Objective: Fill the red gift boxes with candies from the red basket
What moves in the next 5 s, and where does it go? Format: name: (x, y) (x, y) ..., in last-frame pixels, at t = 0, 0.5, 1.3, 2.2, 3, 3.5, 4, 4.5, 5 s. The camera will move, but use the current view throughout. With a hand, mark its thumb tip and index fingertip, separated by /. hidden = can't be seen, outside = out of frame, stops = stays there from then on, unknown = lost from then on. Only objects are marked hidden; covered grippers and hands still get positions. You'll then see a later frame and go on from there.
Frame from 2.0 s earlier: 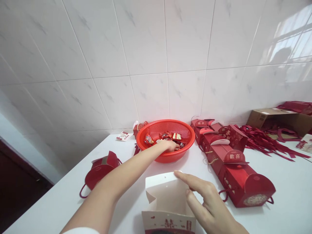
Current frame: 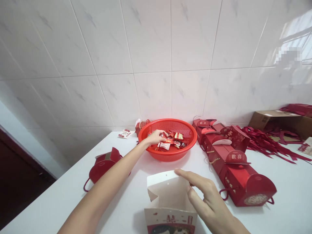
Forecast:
handful of red and white wrapped candies: hidden hidden hidden hidden (166, 129) (166, 135) (169, 138) (170, 142) (166, 133)
left hand: (165, 140)/(167, 138) (157, 150)/(161, 149) (172, 147)/(176, 145) (176, 149)/(178, 146) (171, 133)/(169, 133) (170, 141)/(168, 140) (167, 146)/(170, 145) (168, 149)/(172, 146) (170, 141)/(167, 136)
right hand: (189, 187)/(173, 173) (189, 188)/(172, 173) (189, 190)/(173, 174) (189, 189)/(173, 178) stops

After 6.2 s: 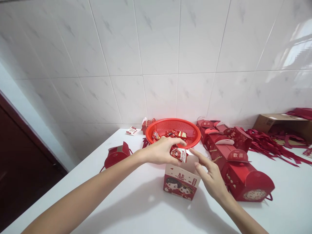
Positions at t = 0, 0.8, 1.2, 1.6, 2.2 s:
left hand: (181, 164)/(187, 147) (180, 164)/(183, 148) (174, 164)/(175, 145) (177, 162)/(173, 161) (170, 168)/(179, 160)
right hand: (195, 162)/(189, 149) (195, 161)/(189, 150) (192, 161)/(193, 145) (188, 165)/(186, 154) (189, 162)/(185, 155)

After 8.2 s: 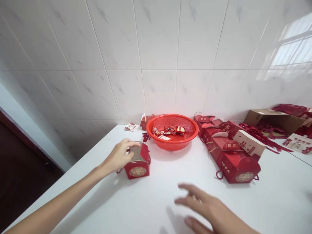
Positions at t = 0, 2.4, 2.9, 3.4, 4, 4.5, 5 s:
red gift box with cord handles: (137, 162) (179, 170) stops
right hand: (183, 205)/(168, 191) (184, 122)/(184, 123) (182, 119)/(182, 121) (183, 119)/(183, 120) (182, 120)/(182, 121) (182, 120)/(182, 121) (183, 117)/(181, 118)

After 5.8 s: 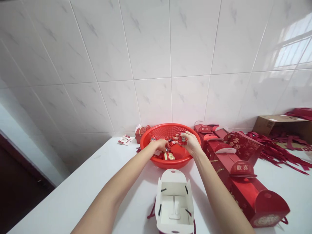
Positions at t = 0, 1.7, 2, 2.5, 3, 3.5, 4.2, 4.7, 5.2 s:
red gift box with cord handles: (175, 203) (175, 203) (175, 203) (175, 203) (175, 203) (175, 203) (175, 203) (168, 205) (168, 203)
bunch of red wrapped candies: (182, 138) (184, 138) (183, 137) (170, 161) (178, 181) (175, 181) outside outside hidden
small handful of wrapped candies: (166, 149) (174, 144) (167, 135) (153, 173) (160, 201) (160, 230) (160, 230) (160, 230) hidden
left hand: (163, 153)/(169, 149) (181, 144)/(178, 144) (173, 136)/(171, 135) (166, 172)/(169, 159) (175, 191)/(178, 178) (163, 195)/(168, 184) (157, 202)/(163, 190) (149, 193)/(157, 179) outside/(166, 201)
right hand: (178, 134)/(182, 134) (183, 128)/(180, 131) (178, 129)/(180, 132) (166, 154)/(167, 157) (170, 169)/(176, 173) (166, 178)/(167, 177) (168, 176)/(162, 177) (184, 197)/(177, 178) (174, 195)/(173, 173)

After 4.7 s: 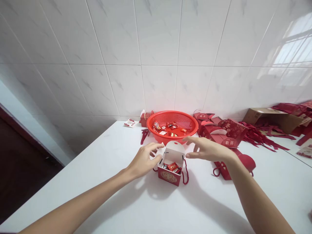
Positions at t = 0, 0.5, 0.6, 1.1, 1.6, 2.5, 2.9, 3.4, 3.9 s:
red gift box with cord handles: (171, 166) (171, 165) (171, 167) (171, 167) (166, 163) (165, 159) (167, 159) (222, 128) (253, 147)
left hand: (160, 154)/(165, 146) (171, 174)/(173, 159) (170, 169)/(172, 155) (169, 163)/(173, 155) (166, 157)/(168, 151) (164, 144)/(165, 139) (168, 151)/(170, 135) (164, 151)/(168, 140) (165, 152)/(170, 149)
right hand: (186, 155)/(181, 145) (178, 156)/(177, 144) (178, 157)/(175, 148) (182, 152)/(178, 150) (180, 156)/(177, 151) (168, 141)/(167, 142) (162, 141)/(166, 145) (252, 96)/(250, 101) (258, 125)/(260, 130)

